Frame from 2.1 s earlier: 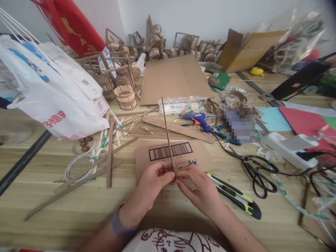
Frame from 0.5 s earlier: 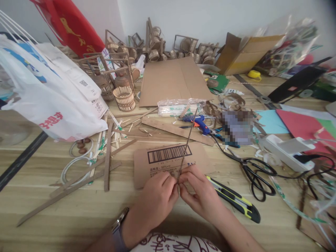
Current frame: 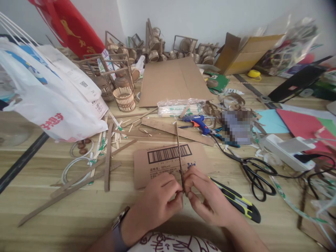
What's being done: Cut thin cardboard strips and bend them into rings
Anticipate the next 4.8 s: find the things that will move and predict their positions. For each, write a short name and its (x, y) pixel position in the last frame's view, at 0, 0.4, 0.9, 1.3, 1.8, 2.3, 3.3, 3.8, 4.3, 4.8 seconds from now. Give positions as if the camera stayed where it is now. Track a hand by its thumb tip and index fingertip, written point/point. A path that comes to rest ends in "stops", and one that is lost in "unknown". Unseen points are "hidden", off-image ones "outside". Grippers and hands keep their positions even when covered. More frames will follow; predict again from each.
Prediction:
thin brown cardboard strip: (180, 157) (179, 153) (179, 152) (177, 153) (177, 152) (175, 155) (173, 160) (177, 152) (178, 154) (182, 151)
left hand: (179, 189)/(180, 198) (177, 182)/(178, 191) (177, 185)/(182, 190) (179, 184)/(177, 190) (176, 180)/(177, 190) (181, 187)/(184, 194) (185, 192)/(182, 204) (176, 183)/(180, 192) (177, 188)/(183, 198) (178, 184)/(182, 190)
right hand: (191, 192)/(189, 198) (185, 187)/(181, 188) (187, 182)/(184, 186) (185, 182)/(182, 185) (185, 182)/(180, 183) (191, 181)/(189, 185) (196, 181)/(191, 188) (184, 185)/(180, 185) (190, 183)/(187, 185) (184, 188)/(180, 187)

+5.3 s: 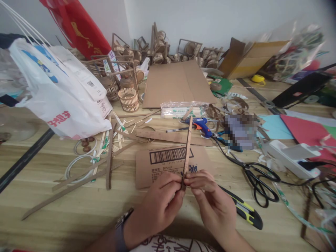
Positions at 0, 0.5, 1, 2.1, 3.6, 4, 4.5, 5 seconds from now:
thin brown cardboard strip: (187, 155) (186, 156) (177, 163) (176, 166) (182, 160) (182, 165) (183, 169) (182, 163)
left hand: (181, 190)/(188, 197) (182, 185)/(182, 195) (183, 193)/(182, 206) (187, 196)/(187, 206) (183, 190)/(185, 201) (186, 189)/(187, 198) (184, 194)/(187, 207) (182, 186)/(183, 197)

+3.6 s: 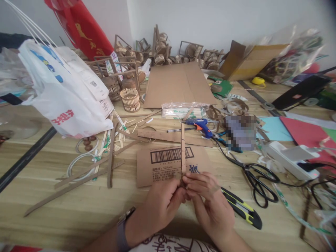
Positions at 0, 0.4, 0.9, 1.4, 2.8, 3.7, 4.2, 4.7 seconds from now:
thin brown cardboard strip: (183, 160) (182, 164) (184, 168) (182, 162) (187, 170) (195, 174) (195, 136) (173, 137)
left hand: (184, 188)/(185, 200) (186, 188)/(187, 197) (185, 192)/(188, 205) (182, 184)/(184, 195) (185, 186)/(188, 195) (174, 175)/(171, 197) (182, 179)/(182, 177) (184, 176)/(181, 176)
right hand: (191, 189)/(186, 189) (196, 186)/(191, 187) (197, 183)/(191, 184) (188, 187)/(184, 186) (196, 185)/(193, 187) (196, 177)/(189, 170) (194, 165)/(189, 165) (186, 173)/(181, 171)

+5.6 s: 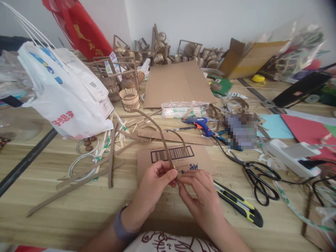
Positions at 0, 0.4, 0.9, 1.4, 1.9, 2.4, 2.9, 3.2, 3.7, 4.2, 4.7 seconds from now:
thin brown cardboard strip: (162, 137) (166, 137) (175, 136) (170, 145) (175, 146) (175, 147) (171, 149) (176, 148) (176, 148) (179, 149) (180, 151)
left hand: (181, 170)/(173, 172) (182, 171)/(175, 173) (183, 172)/(179, 177) (176, 182)/(173, 195) (175, 185)/(169, 197) (174, 184)/(169, 195) (174, 184)/(169, 195) (172, 185)/(168, 195) (172, 183)/(170, 194) (171, 181)/(174, 188) (172, 184)/(175, 191)

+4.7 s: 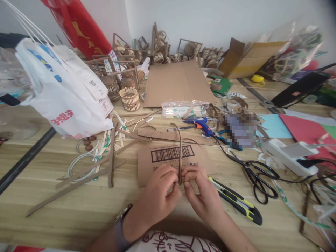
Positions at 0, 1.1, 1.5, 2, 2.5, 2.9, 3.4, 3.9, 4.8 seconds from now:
thin brown cardboard strip: (181, 150) (184, 150) (183, 152) (184, 150) (183, 156) (182, 155) (186, 154) (183, 155) (184, 159)
left hand: (173, 183)/(176, 190) (175, 178)/(173, 191) (178, 180)/(179, 191) (179, 175)/(179, 186) (183, 181)/(185, 191) (182, 179)/(184, 189) (183, 177)/(183, 188) (181, 177)/(184, 185) (184, 178)/(184, 189)
right hand: (187, 179)/(185, 185) (184, 179)/(178, 179) (191, 176)/(188, 179) (183, 179)/(178, 177) (194, 177)/(189, 179) (188, 178)/(184, 178) (186, 180)/(185, 179) (185, 179)/(185, 181) (187, 181)/(186, 181)

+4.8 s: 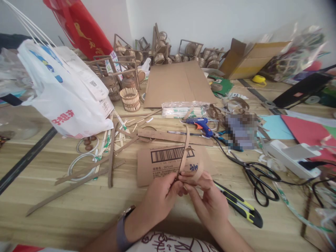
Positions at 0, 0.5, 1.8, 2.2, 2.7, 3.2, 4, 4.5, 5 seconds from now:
thin brown cardboard strip: (184, 160) (181, 161) (183, 163) (184, 164) (181, 163) (183, 167) (182, 167) stops
left hand: (183, 180)/(184, 190) (183, 181)/(184, 193) (182, 181)/(183, 194) (184, 184)/(187, 194) (180, 178)/(181, 191) (185, 185)/(188, 197) (183, 182)/(185, 194) (185, 182)/(185, 193) (183, 184)/(185, 197)
right hand: (187, 183)/(186, 183) (187, 180)/(182, 180) (187, 182)/(182, 180) (193, 180)/(188, 179) (184, 182)/(181, 181) (194, 181)/(189, 179) (189, 182)/(185, 181) stops

